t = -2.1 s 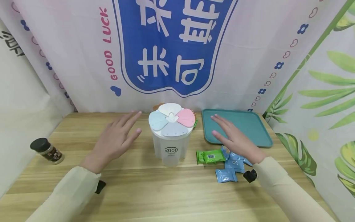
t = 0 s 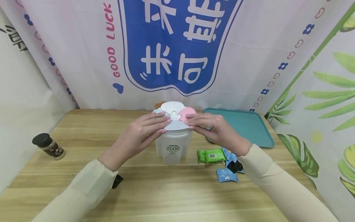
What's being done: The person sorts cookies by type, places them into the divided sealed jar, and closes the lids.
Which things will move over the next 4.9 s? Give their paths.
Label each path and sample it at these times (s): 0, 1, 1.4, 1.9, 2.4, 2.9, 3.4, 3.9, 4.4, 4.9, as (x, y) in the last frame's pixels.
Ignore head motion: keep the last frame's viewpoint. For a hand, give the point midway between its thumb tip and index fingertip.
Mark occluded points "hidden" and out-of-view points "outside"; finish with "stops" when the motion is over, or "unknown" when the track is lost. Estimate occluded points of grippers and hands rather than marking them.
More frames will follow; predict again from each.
green cookie packet: (215, 156) (215, 156) (215, 156) (215, 156) (215, 156) (215, 156) (215, 156) (215, 155) (216, 143) (217, 126)
right hand: (185, 128) (182, 115) (181, 112) (185, 110) (201, 132) (204, 158) (204, 157) (206, 152) (208, 141) (212, 123)

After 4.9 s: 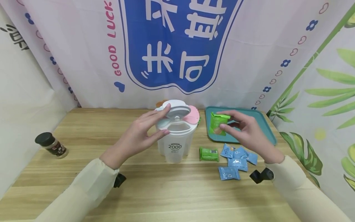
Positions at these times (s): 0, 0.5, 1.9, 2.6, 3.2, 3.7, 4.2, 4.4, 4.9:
green cookie packet: (219, 124) (202, 110) (178, 130) (177, 138) (175, 154) stops
right hand: (214, 121) (200, 108) (178, 129) (178, 133) (183, 130) (200, 141) (201, 155) (199, 155) (198, 155)

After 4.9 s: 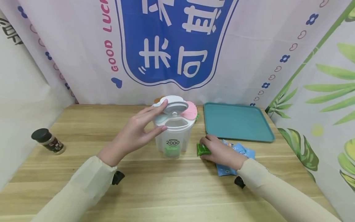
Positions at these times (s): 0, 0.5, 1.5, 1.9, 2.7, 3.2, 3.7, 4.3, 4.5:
green cookie packet: (204, 149) (204, 150) (207, 140) (211, 130) (198, 109) (180, 116) (176, 124) (172, 146) (172, 146)
right hand: (195, 151) (195, 150) (200, 136) (208, 123) (204, 105) (184, 114) (179, 125) (177, 129) (177, 128)

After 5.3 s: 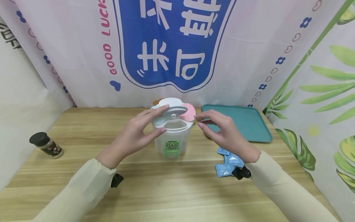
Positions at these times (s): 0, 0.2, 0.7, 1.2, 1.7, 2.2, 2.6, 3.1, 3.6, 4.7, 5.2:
left hand: (163, 119) (163, 121) (163, 124) (163, 123) (164, 125) (164, 126) (164, 127) (164, 125) (139, 124) (147, 137) (147, 126)
right hand: (192, 123) (189, 120) (180, 117) (181, 121) (181, 126) (182, 127) (182, 127) (181, 123) (192, 104) (188, 116) (191, 127)

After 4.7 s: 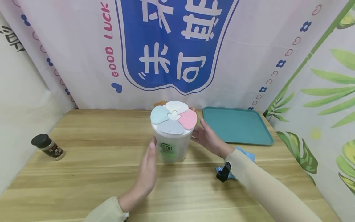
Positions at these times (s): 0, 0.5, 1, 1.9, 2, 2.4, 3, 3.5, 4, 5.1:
left hand: (149, 139) (148, 129) (150, 122) (145, 116) (142, 112) (157, 119) (168, 133) (167, 133) (167, 132) (168, 125)
right hand: (189, 119) (192, 129) (192, 138) (194, 138) (197, 134) (196, 121) (183, 132) (184, 132) (185, 131) (182, 118)

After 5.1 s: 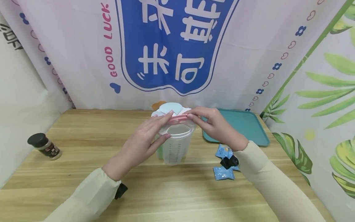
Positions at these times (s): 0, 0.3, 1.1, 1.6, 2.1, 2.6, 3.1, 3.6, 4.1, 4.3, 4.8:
blue cookie packet: (224, 173) (224, 173) (224, 173) (224, 173) (223, 173) (224, 174) (228, 177) (219, 156) (210, 128) (202, 122) (187, 119)
right hand: (181, 118) (179, 114) (186, 114) (202, 144) (211, 173) (211, 172) (214, 174) (212, 150) (207, 122) (201, 114) (189, 112)

